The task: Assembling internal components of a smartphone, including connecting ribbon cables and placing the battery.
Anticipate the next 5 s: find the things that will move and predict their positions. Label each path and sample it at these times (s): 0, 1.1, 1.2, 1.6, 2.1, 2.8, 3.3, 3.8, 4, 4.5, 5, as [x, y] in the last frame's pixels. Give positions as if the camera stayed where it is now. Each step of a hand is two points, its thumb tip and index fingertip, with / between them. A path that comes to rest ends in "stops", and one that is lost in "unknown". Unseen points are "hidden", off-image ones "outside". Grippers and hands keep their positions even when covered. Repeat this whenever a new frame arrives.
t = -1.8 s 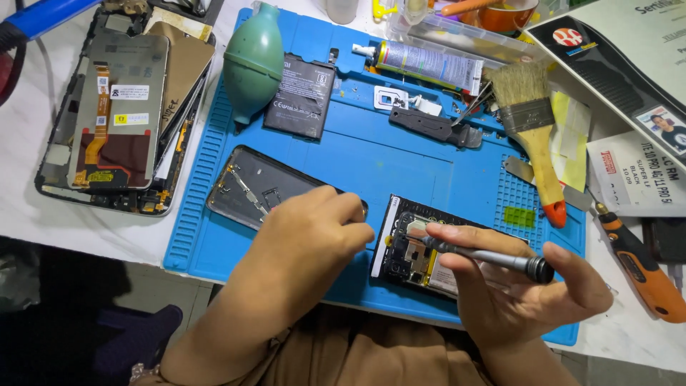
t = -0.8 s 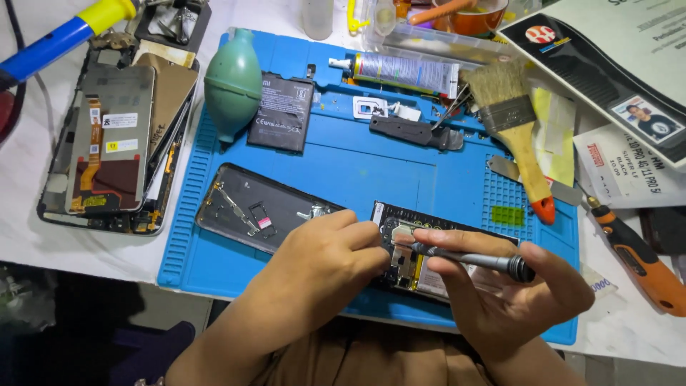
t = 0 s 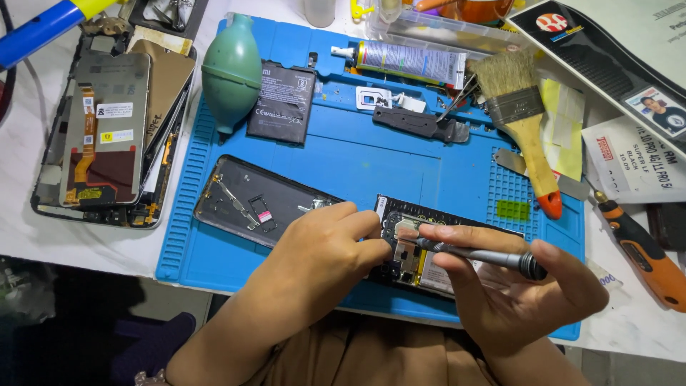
gray precision screwdriver: [479, 255] [475, 255] [475, 256] [435, 273] [429, 269] [419, 271] [409, 284] [420, 278] [404, 279] [423, 277] [423, 273]
left hand: [353, 245]/[360, 261] [367, 247]/[360, 262] [363, 249]/[359, 264] [370, 263]/[367, 256] [374, 269]/[371, 253] [373, 271]/[366, 254] [384, 258]/[366, 257] [374, 273]/[375, 249] [384, 266]/[364, 258] [373, 272]/[368, 253] [372, 272]/[366, 253]
right hand: [444, 254]/[532, 254] [437, 257]/[529, 253] [439, 257]/[529, 254] [404, 282]/[478, 270] [400, 277]/[462, 263] [402, 282]/[443, 278] [417, 292]/[389, 260] [398, 283]/[454, 284] [427, 287]/[392, 259] [404, 283]/[459, 282] [420, 280]/[461, 273]

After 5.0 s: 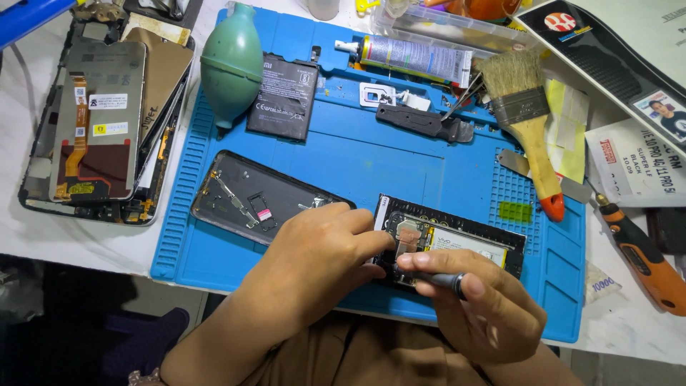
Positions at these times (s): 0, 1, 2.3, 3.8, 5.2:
gray precision screwdriver: [431, 278] [427, 280] [412, 281] [478, 286] [502, 280]
left hand: [373, 272]/[368, 254] [374, 273]/[373, 252] [375, 270]/[370, 255] [360, 248]/[359, 266] [379, 246]/[383, 261]
right hand: [426, 283]/[473, 280] [409, 288]/[459, 288] [413, 282]/[427, 290] [460, 286]/[559, 296] [476, 282]/[584, 290]

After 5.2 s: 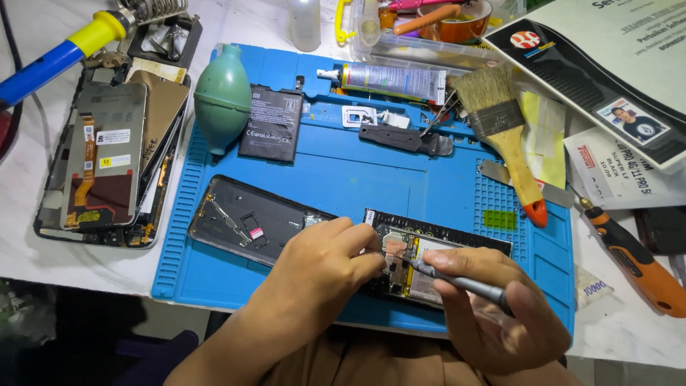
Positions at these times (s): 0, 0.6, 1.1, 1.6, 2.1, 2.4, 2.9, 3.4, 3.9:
left hand: [362, 256]/[364, 270] [373, 255]/[376, 266] [369, 250]/[360, 264] [376, 245]/[363, 265] [380, 236]/[367, 261] [376, 242]/[377, 259] [368, 248]/[370, 264] [372, 251]/[370, 265] [385, 253]/[365, 267]
right hand: [442, 285]/[521, 285] [435, 278]/[495, 265] [432, 280]/[494, 269] [431, 280]/[496, 269] [435, 279]/[499, 267] [438, 278]/[505, 271] stops

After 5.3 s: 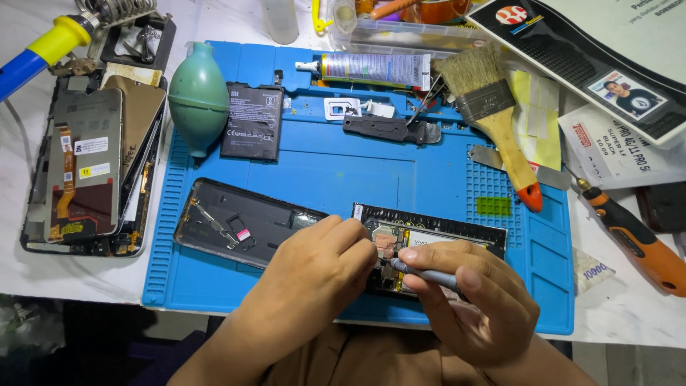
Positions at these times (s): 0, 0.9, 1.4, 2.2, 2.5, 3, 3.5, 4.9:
gray precision screwdriver: [430, 276] [432, 276] [434, 278] [415, 274] [415, 273] [414, 274] [414, 273] [424, 276]
left hand: [370, 251]/[354, 268] [367, 253]/[354, 265] [368, 250]/[357, 266] [362, 255]/[375, 249] [374, 252]/[383, 242] [372, 254]/[394, 237] [371, 249]/[402, 232] [365, 251]/[407, 226]
right hand: [413, 278]/[466, 266] [416, 279]/[465, 264] [417, 283]/[475, 270] [403, 283]/[436, 264] [402, 281]/[434, 266] [401, 283]/[434, 267] [402, 282]/[433, 267] [408, 282]/[452, 268]

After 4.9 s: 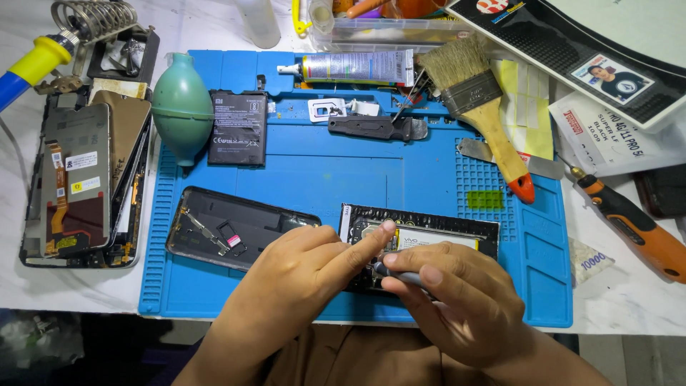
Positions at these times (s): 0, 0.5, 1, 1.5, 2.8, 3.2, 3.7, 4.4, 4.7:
gray precision screwdriver: [404, 277] [393, 277] [387, 275] [386, 275] [383, 265] [383, 260] [358, 287] [345, 300] [358, 301]
left hand: [350, 252]/[389, 226] [350, 264]/[350, 259] [343, 267]/[340, 272] [343, 265]/[332, 276] [340, 263]/[334, 278] [340, 264]/[329, 282] [332, 271]/[307, 292] [183, 246]/[187, 228] [161, 244]/[166, 232]
right hand: [392, 282]/[426, 268] [383, 285]/[409, 271] [377, 285]/[401, 267] [379, 284]/[399, 265] [370, 275]/[399, 248] [371, 272]/[397, 238] [367, 292]/[359, 289] [368, 305]/[352, 309] [359, 306]/[367, 305]

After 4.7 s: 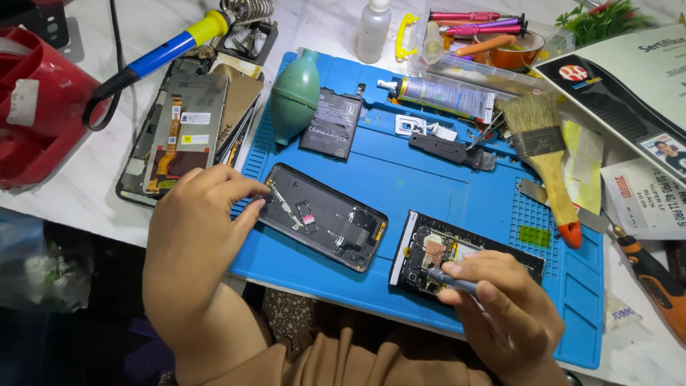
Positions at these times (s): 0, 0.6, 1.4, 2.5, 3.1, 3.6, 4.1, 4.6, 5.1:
gray precision screwdriver: [457, 283] [446, 290] [451, 286] [496, 291] [495, 296] [497, 296] [494, 295] [495, 296] [489, 293]
left hand: [259, 205]/[265, 195] [271, 207]/[275, 204] [267, 206]/[267, 195] [256, 211]/[254, 210] [265, 204]/[267, 205] [253, 200]/[253, 199] [256, 203]/[262, 199] [268, 199]/[267, 203] [266, 198]/[267, 202]
right hand: [442, 293]/[485, 281] [437, 297]/[463, 297] [444, 289]/[476, 290] [468, 288]/[553, 294] [470, 296]/[554, 296] [471, 295]/[553, 298] [466, 292]/[548, 297] [462, 291]/[547, 297] [461, 291]/[543, 295]

